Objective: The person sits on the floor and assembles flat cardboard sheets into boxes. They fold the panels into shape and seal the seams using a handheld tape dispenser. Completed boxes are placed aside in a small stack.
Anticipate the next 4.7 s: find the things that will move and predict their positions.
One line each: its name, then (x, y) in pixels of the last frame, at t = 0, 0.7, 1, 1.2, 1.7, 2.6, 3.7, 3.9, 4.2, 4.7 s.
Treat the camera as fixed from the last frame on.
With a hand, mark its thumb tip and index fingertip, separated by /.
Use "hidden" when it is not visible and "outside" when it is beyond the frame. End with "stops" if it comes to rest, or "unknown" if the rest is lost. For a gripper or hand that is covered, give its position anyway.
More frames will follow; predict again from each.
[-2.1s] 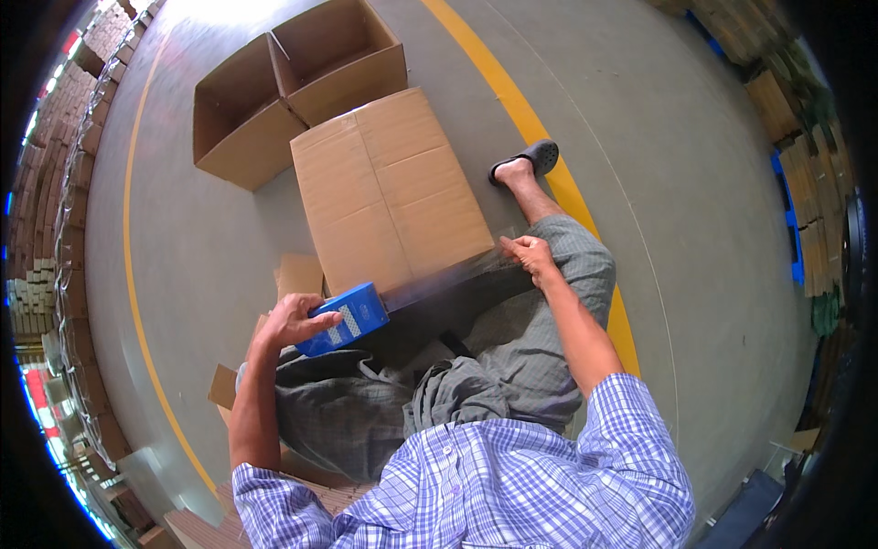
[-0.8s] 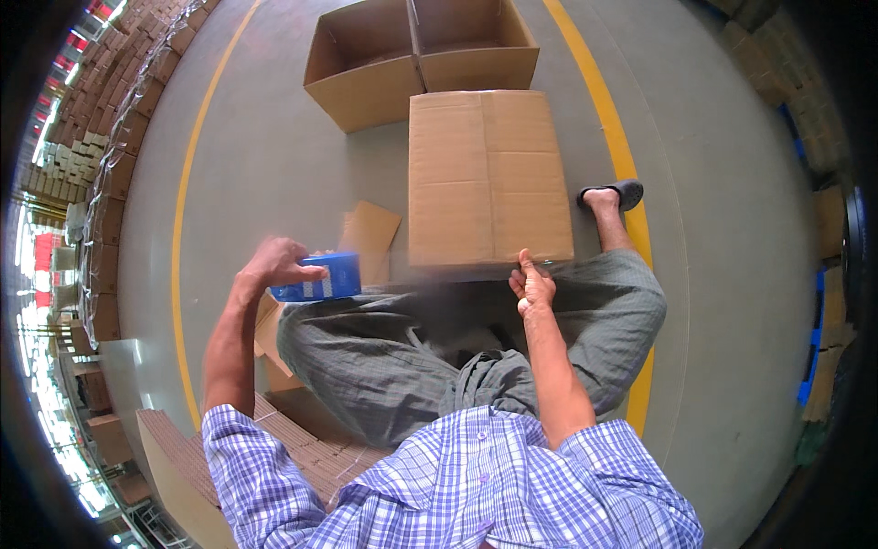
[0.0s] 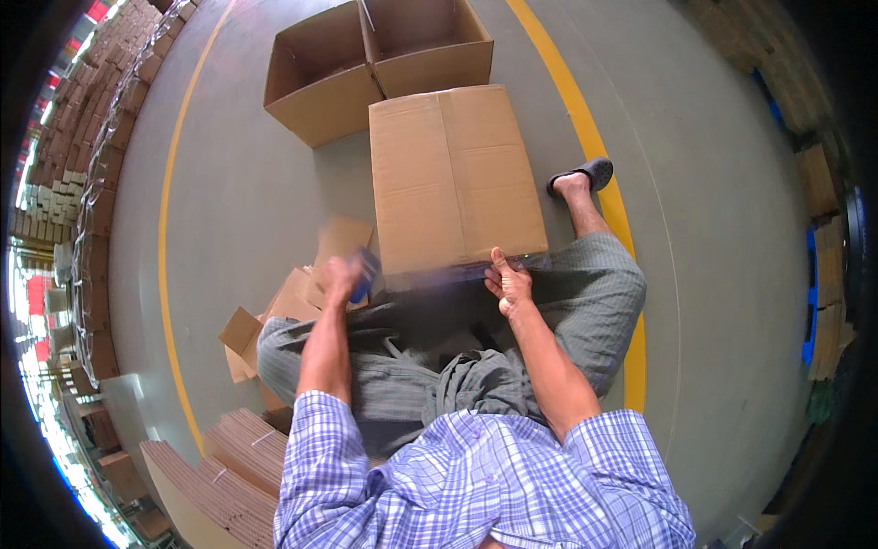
taped brown cardboard box: (456, 188) (455, 187) (451, 185) (445, 185) (443, 192) (443, 193) (457, 198) (456, 200) (444, 205) (420, 220)
blue tape dispenser: (359, 274) (453, 188) (453, 188) (453, 188) (453, 188) (453, 188) (453, 188) (453, 188) (442, 210) (365, 295)
left hand: (361, 255)/(340, 264) (459, 251)/(455, 243) (457, 265)/(453, 262) (460, 262)/(457, 254) (402, 265)/(387, 254) (383, 275)/(382, 268) (547, 281)/(550, 255) (497, 263)/(502, 234) (419, 232)/(431, 206) (393, 304)/(378, 287)
right hand: (494, 251)/(497, 259) (487, 269)/(494, 263) (488, 264)/(493, 262) (488, 268)/(493, 266) (540, 249)/(543, 230) (551, 240)/(550, 238) (563, 263)/(535, 260) (550, 263)/(536, 260) (490, 290)/(496, 286) (513, 168)/(536, 141)

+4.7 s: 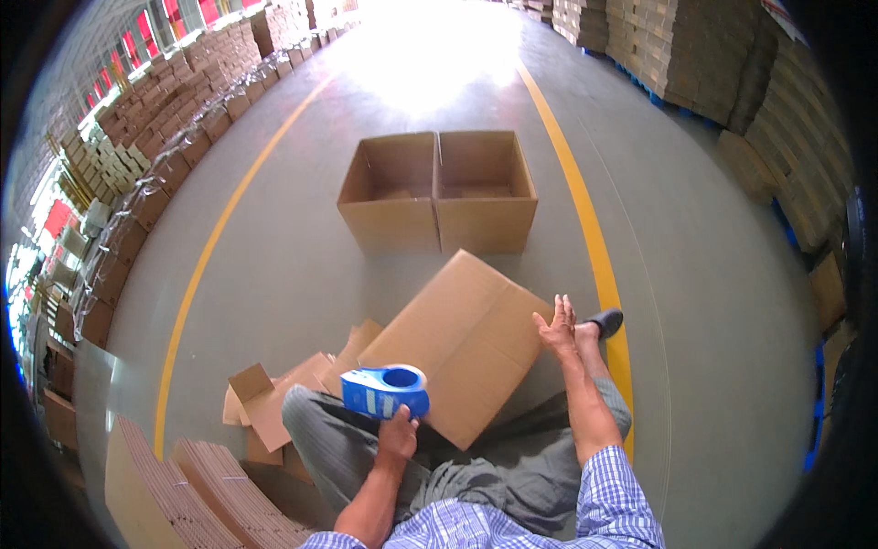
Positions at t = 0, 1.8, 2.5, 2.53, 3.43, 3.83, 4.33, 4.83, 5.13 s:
taped brown cardboard box: (446, 346) (476, 337) (476, 339) (476, 339) (476, 339) (472, 341) (466, 341) (459, 342) (456, 341)
blue tape dispenser: (387, 393) (435, 358) (442, 430) (443, 440) (398, 413) (394, 411) (398, 410) (329, 405) (354, 408)
left hand: (408, 406)/(397, 391) (429, 388)/(422, 372) (406, 449)/(414, 427) (410, 455)/(414, 433) (396, 410)/(376, 408) (397, 407)/(378, 406) (405, 409)/(384, 402) (335, 403)/(318, 392) (368, 403)/(346, 398)
right hand: (534, 316)/(558, 295) (482, 411)/(478, 385) (488, 434)/(477, 418) (489, 433)/(479, 423) (560, 385)/(561, 386) (533, 417)/(554, 399) (506, 394)/(503, 403) (513, 393)/(516, 402) (517, 394)/(519, 403)

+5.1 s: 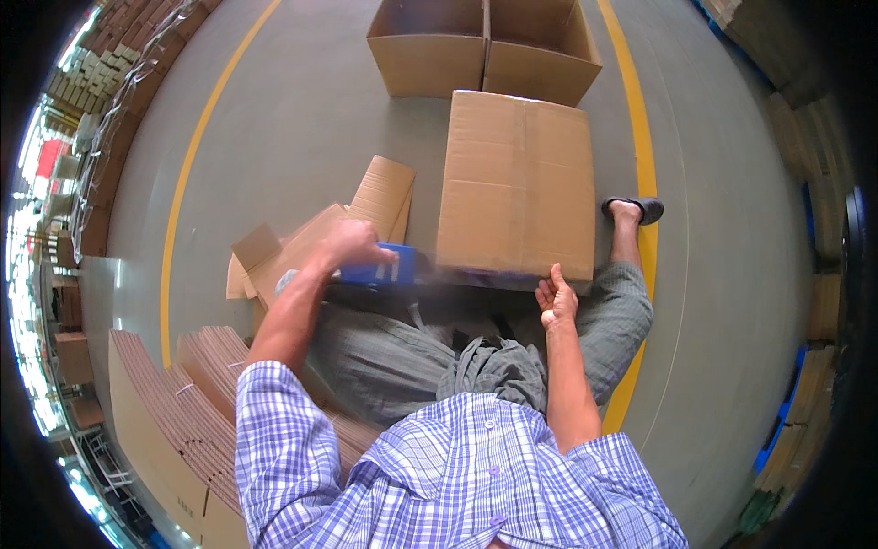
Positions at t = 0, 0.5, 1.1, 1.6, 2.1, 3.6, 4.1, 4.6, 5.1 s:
taped brown cardboard box: (517, 189) (498, 203) (486, 226) (495, 218) (498, 219) (509, 213) (513, 217) (501, 211) (504, 197)
blue tape dispenser: (376, 265) (413, 188) (517, 179) stops
left hand: (393, 259)/(366, 254) (434, 201)/(418, 202) (552, 273)/(552, 255) (497, 268)/(490, 245) (446, 229)/(452, 219) (466, 246)/(467, 219) (450, 243)/(443, 234) (484, 251)/(470, 251) (447, 229)/(451, 240)
right hand: (556, 265)/(554, 275) (564, 253)/(558, 257) (553, 281)/(557, 266) (576, 271)/(583, 254) (591, 265)/(601, 252) (559, 267)/(568, 252) (607, 242)/(613, 245) (563, 268)/(565, 276) (581, 264)/(577, 270)

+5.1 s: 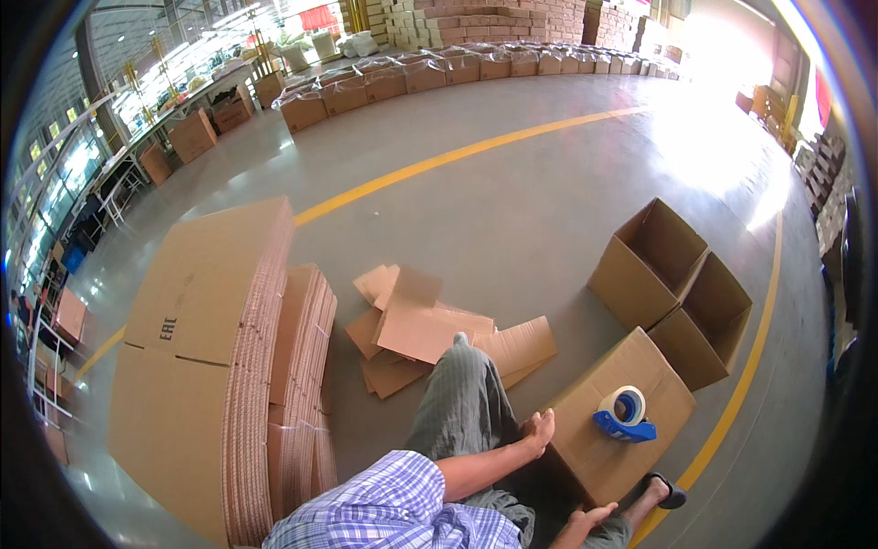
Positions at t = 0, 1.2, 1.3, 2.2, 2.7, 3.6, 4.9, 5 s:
taped brown cardboard box: (613, 423) (608, 423) (608, 423) (611, 376) (619, 392) (665, 408) (639, 389) (640, 385)
blue tape dispenser: (624, 416) (629, 414) (629, 413) (522, 331) (524, 327) (528, 323) (421, 410) (421, 410)
left hand: (547, 410)/(539, 418) (601, 430)/(619, 411) (603, 425)/(618, 410) (520, 360)/(512, 342) (527, 349)/(522, 343) (529, 337)/(524, 333) (476, 386)/(471, 366) (485, 379)/(480, 350)
right hand: (601, 503)/(592, 505) (599, 503)/(581, 508) (598, 505)/(581, 513) (583, 460)/(596, 466) (615, 465)/(612, 463) (605, 470)/(636, 451) (596, 460)/(635, 456) (596, 460)/(635, 457)

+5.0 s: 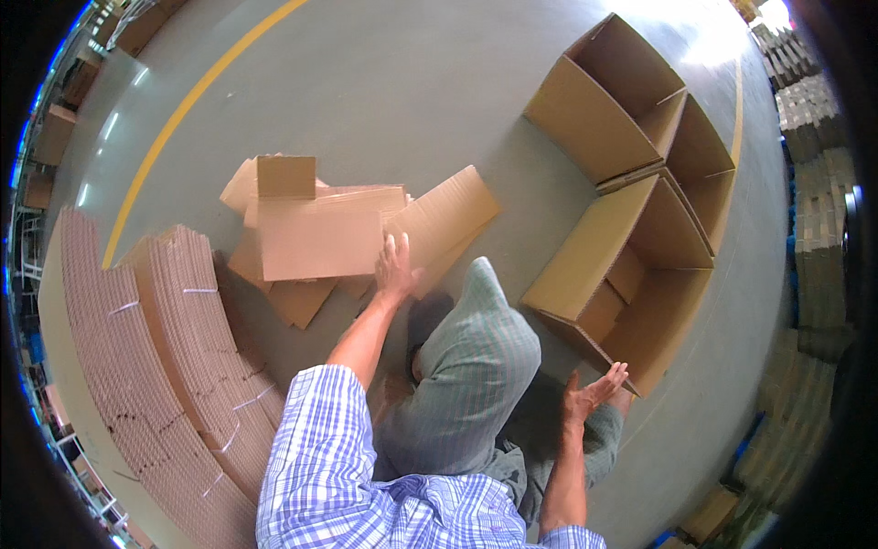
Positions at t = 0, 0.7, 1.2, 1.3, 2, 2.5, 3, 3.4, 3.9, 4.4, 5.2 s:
taped brown cardboard box: (624, 279) (658, 283) (669, 315) (669, 315) (659, 310) (645, 324) (649, 311) (618, 286) (599, 296) (583, 276) (582, 215)
small rectangular cardboard piece: (439, 220) (455, 208) (650, 270) (655, 286) hidden hidden (643, 347) stops
left hand: (418, 270)/(402, 235) (411, 223)/(403, 218) (609, 244)/(605, 242) (627, 260)/(622, 257) (545, 269)/(551, 239) (508, 251)/(508, 248) (526, 285)/(522, 282) (539, 269)/(527, 222) (488, 235)/(491, 206) (501, 312)/(479, 265) (504, 257)/(499, 251)
right hand: (577, 367)/(621, 362) (573, 366)/(613, 365) (571, 381)/(597, 373) (557, 387)/(580, 377) (623, 362)/(637, 366) (613, 377)/(638, 381) (604, 382)/(620, 382) (506, 398)/(514, 377) (630, 351)/(653, 353) (566, 343)/(560, 342) (580, 300)/(598, 296)

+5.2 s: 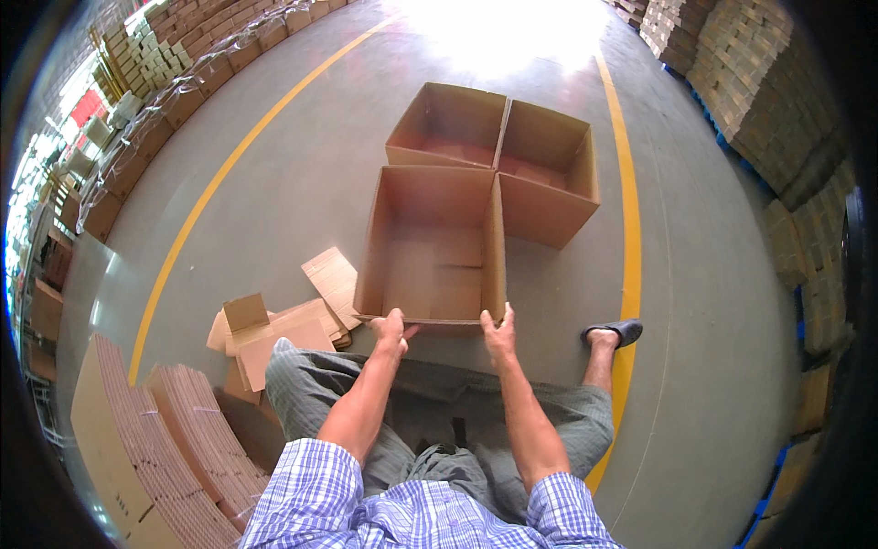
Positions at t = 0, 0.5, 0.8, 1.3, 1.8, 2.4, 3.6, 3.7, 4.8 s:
taped brown cardboard box: (434, 247) (413, 234) (416, 226) (424, 188) (447, 143) stops
open brown cardboard box: (449, 130) (449, 130) (449, 130) (460, 99) (475, 78) (464, 67) stops
large flattened cardboard box: (110, 453) (110, 453) (110, 453) (110, 453) (110, 453) (110, 453) (110, 453) (110, 453) (135, 526)
left hand: (399, 310)/(397, 308) (387, 290)/(386, 292) (392, 278)/(389, 282) (392, 220)/(393, 228) (436, 166)/(411, 167) (420, 284)/(425, 270) (148, 436)/(128, 428) (135, 443)/(115, 435) (147, 512)/(127, 501)
right hand: (482, 313)/(506, 303) (452, 313)/(467, 299) (472, 320)/(483, 308) (617, 417)/(620, 411) (633, 418)/(633, 414) (627, 416)/(626, 411) (510, 437)/(507, 439) (508, 433)/(506, 436) (498, 394)/(498, 394)

